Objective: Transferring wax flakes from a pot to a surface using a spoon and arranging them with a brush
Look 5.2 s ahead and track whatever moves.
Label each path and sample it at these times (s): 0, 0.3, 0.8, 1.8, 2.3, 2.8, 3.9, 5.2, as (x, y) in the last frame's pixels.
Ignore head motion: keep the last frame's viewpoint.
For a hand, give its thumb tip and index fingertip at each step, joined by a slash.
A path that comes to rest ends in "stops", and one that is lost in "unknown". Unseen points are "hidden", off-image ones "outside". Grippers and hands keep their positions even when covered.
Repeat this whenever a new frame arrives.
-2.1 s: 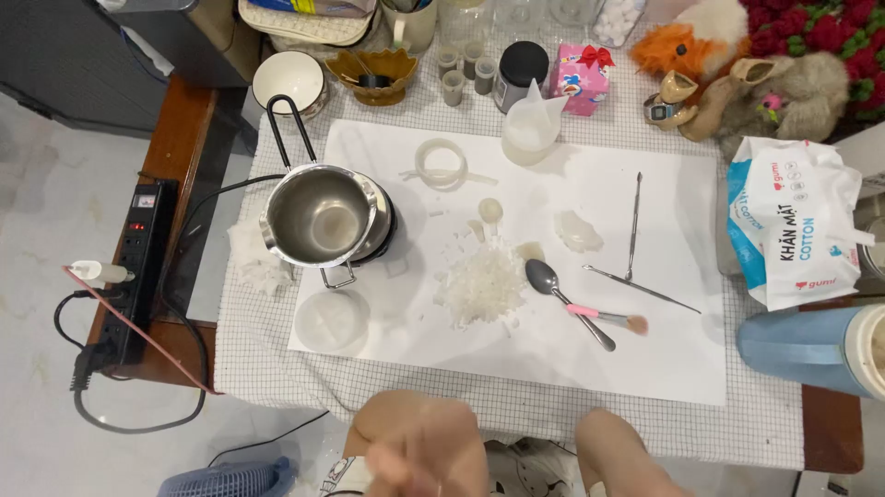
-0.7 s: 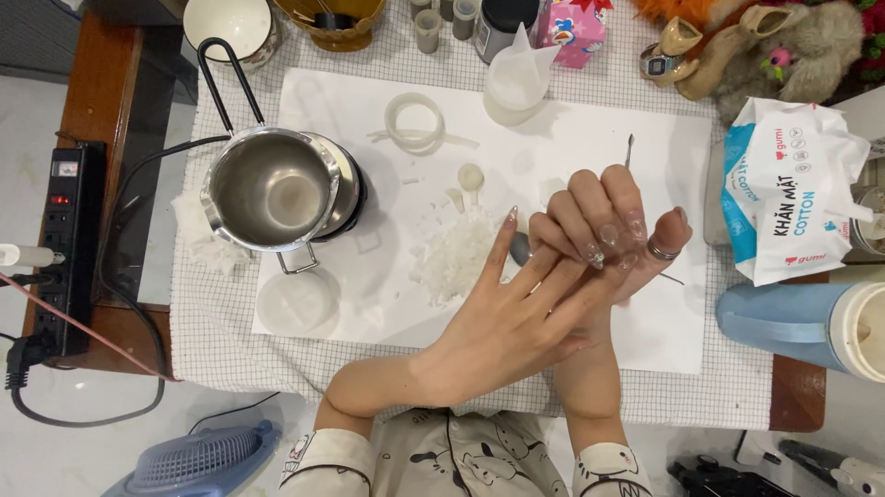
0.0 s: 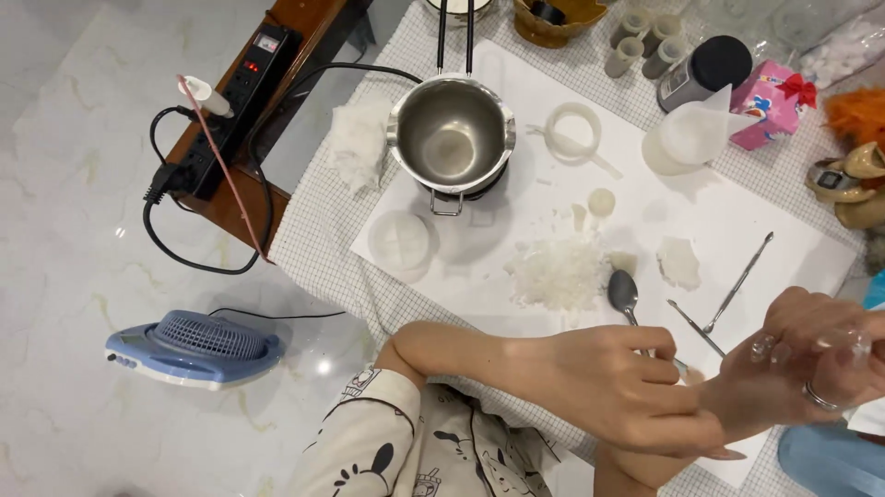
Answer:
pink-handled brush: (678, 364) (678, 364) (664, 335) (743, 304) (725, 296) (746, 305) (711, 274) (707, 340)
small yellowish wax chunk: (621, 261) (621, 261) (621, 261) (621, 261) (641, 262) hidden hidden (641, 204)
large flat white wax piece: (678, 262) (678, 262) (678, 262) (678, 262) (678, 262) (678, 262) (724, 203) (679, 237)
left hand: (732, 456)/(686, 416) (494, 289)/(500, 290) (510, 301)/(513, 250) (638, 335)/(672, 329) (642, 260)/(632, 238) (623, 249)/(630, 240) (693, 214)/(729, 183) (631, 326)/(639, 340)
right hand: (844, 327)/(825, 351) (742, 261)/(747, 271) (651, 325)/(666, 310) (794, 297)/(769, 305) (763, 289)/(755, 298) (771, 301)/(750, 307) (751, 286)/(725, 274) (736, 302)/(718, 336)

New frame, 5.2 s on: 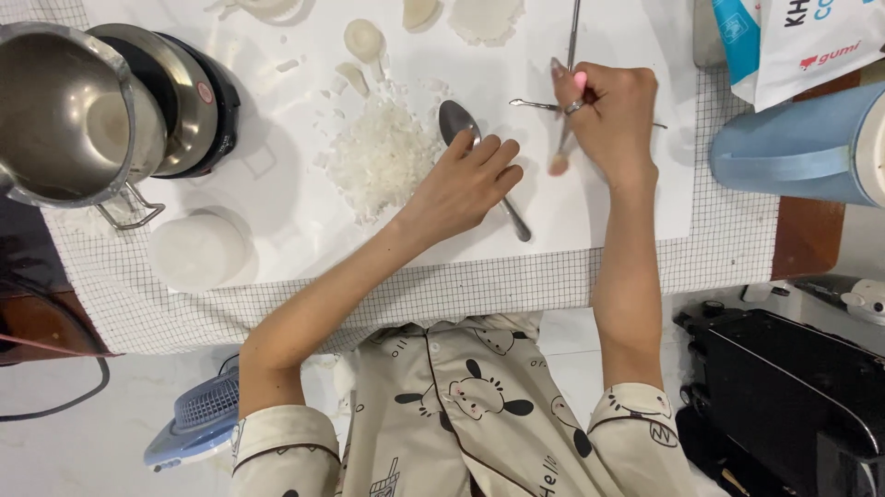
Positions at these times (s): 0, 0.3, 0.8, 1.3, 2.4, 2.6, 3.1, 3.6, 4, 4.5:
metal spoon: (483, 167) (465, 157) (310, 175) (229, 164) (246, 154) (251, 152) (249, 154) (184, 284) hidden hidden
pink-handled brush: (570, 121) (684, 96) (598, 171) (557, 189) (555, 190) (536, 191) (563, 179) (588, 185) (562, 177) (571, 169)
left hand: (480, 169)/(495, 178) (459, 148)/(471, 167) (322, 195)/(340, 191) (194, 177)/(266, 200) (211, 153)/(275, 181) (216, 151)/(277, 178) (216, 153)/(278, 180) (148, 286)/(279, 318) (48, 483)/outside (174, 294)/(283, 328)
right hand: (558, 62)/(566, 115) (696, 19)/(668, 63) (609, 156)/(605, 165) (580, 184)/(563, 185) (567, 188)/(556, 198) (541, 187)/(532, 203) (561, 168)/(556, 186) (593, 167)/(583, 188) (578, 162)/(563, 178) (547, 185)/(541, 172)

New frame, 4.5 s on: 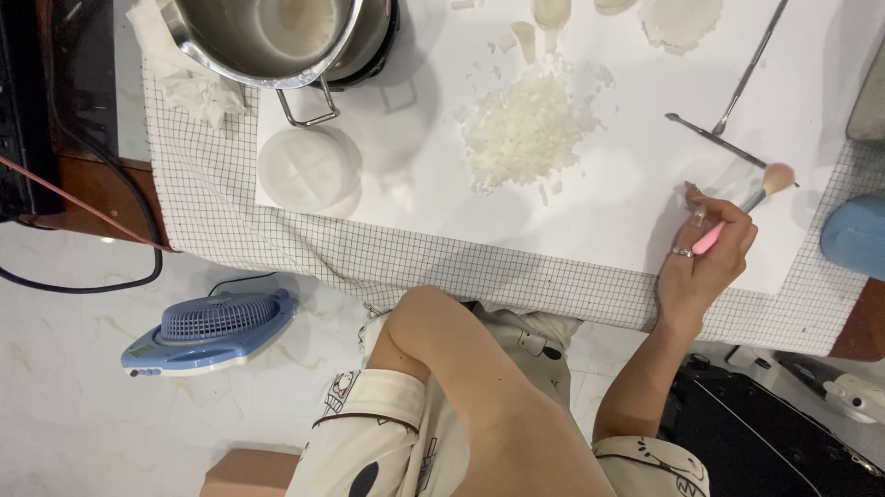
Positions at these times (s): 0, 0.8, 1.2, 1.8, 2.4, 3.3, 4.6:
metal spoon: hidden (495, 187) (442, 140) (427, 137) (482, 169) (426, 168) (380, 200)
pink-handled brush: (741, 210) (754, 230) (744, 225) (739, 224) (694, 204) (573, 248) (626, 245)
left hand: (479, 231)/(520, 294) (472, 156)/(517, 224) (407, 101)/(464, 151) (380, 98)/(447, 143) (496, 148)/(535, 167) (494, 156)/(479, 172) (348, 208)/(415, 151)
right hand: (705, 217)/(704, 203) (722, 228)/(725, 222) (705, 225)/(714, 217) (693, 225)/(705, 220) (652, 229)/(669, 219) (586, 263)/(557, 246) (624, 236)/(612, 243)

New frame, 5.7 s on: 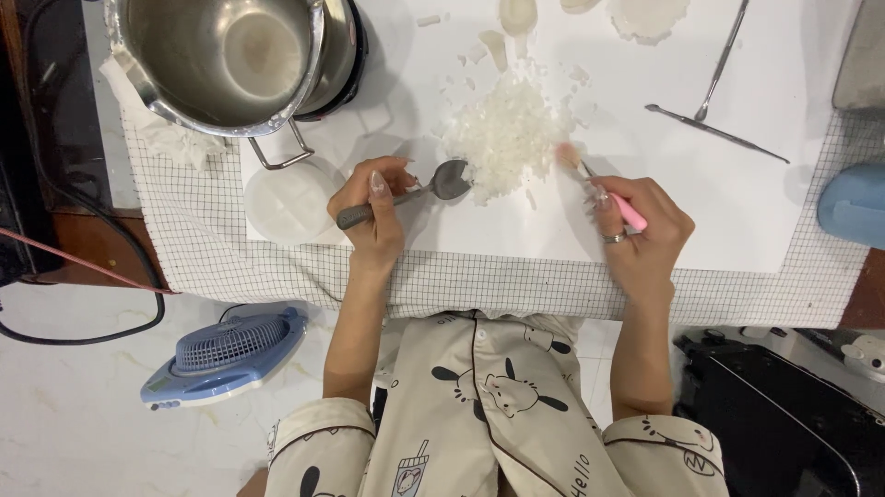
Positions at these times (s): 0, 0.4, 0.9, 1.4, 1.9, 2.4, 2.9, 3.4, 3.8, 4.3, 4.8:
metal spoon: (408, 196) (401, 194) (413, 181) (422, 179) (431, 179) (417, 188) (117, 142) (97, 121) (128, 120) (256, 270) (399, 178)
pink-handled brush: (602, 188) (615, 193) (561, 183) (622, 154) (535, 188) (570, 187) (286, 48) (204, 52) (209, 39) outside (628, 82)
pile of white wax flakes: (505, 135) (505, 135) (508, 129) (500, 133) (493, 132) (489, 145) stops
left hand: (374, 176)/(408, 165) (362, 184)/(400, 171) (390, 155)/(408, 199) (406, 155)/(426, 207) (412, 156)/(438, 202) (377, 165)/(425, 212) (30, 153)/(184, 160) (76, 99)/(120, 165) (104, 104)/(134, 183) (240, 277)/(273, 255) (396, 174)/(397, 199)
right hand: (600, 191)/(592, 186) (618, 189)/(610, 184) (548, 176)/(546, 172) (620, 156)/(613, 148) (528, 184)/(525, 178) (568, 181)/(556, 184) (264, 35)/(277, 45) (193, 54)/(215, 53) (204, 36)/(212, 38) outside (638, 68)/(631, 91)

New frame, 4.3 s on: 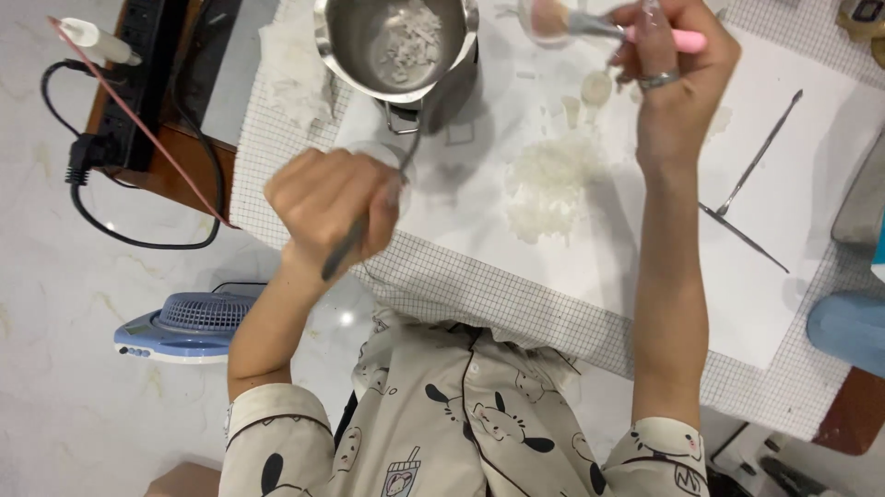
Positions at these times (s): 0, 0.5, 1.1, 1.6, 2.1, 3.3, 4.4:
metal spoon: (387, 191) (477, 183) (510, 183) (511, 182) (516, 178) (334, 92) (446, 184)
pink-handled brush: (615, 29) (673, 167) (599, 190) (602, 170) (686, 172) (664, 173) (582, 74)
left hand: (392, 182)/(390, 191) (477, 177)/(466, 201) (503, 167)/(511, 206) (500, 164)/(513, 204) (485, 160)/(512, 202) (349, 76)/(328, 102) (453, 189)/(438, 206)
right hand: (644, 9)/(618, 29) (685, 157)/(674, 175) (609, 187)/(599, 191) (604, 174)/(597, 164) (717, 172)/(689, 175) (690, 169)/(669, 187) (588, 89)/(578, 71)

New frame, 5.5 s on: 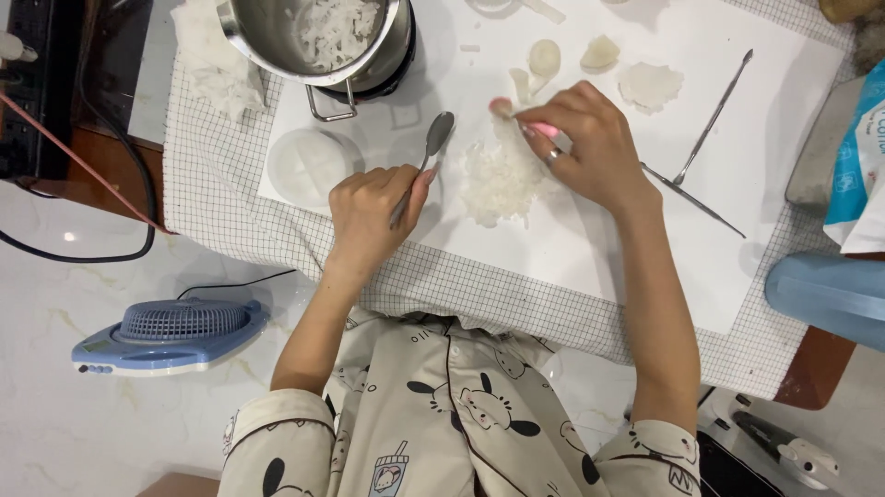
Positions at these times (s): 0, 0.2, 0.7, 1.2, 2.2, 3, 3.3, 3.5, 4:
metal spoon: (420, 168) (416, 185) (412, 191) (451, 194) (429, 188) (440, 196) (441, 198) (423, 188) (240, 69)
pink-handled brush: (526, 120) (593, 110) (614, 146) (538, 196) (600, 216) (556, 193) (619, 181) (615, 179) (612, 179)
pile of white wax flakes: (502, 175) (506, 172) (506, 172) (504, 174) (497, 174) (486, 180) (493, 207) stops
left hand: (427, 170)/(407, 197) (412, 183)/(404, 207) (417, 192)/(407, 210) (447, 191)/(446, 219) (427, 178)/(426, 216) (430, 191)/(447, 220) (422, 193)/(444, 225) (400, 184)/(431, 220) (208, 73)/(280, 99)
right hand: (531, 131)/(519, 119) (597, 116)/(587, 108) (615, 142)/(607, 141) (531, 196)/(528, 190) (588, 191)/(595, 212) (578, 194)/(559, 192) (674, 159)/(634, 177) (664, 155)/(628, 172) (659, 155)/(626, 185)

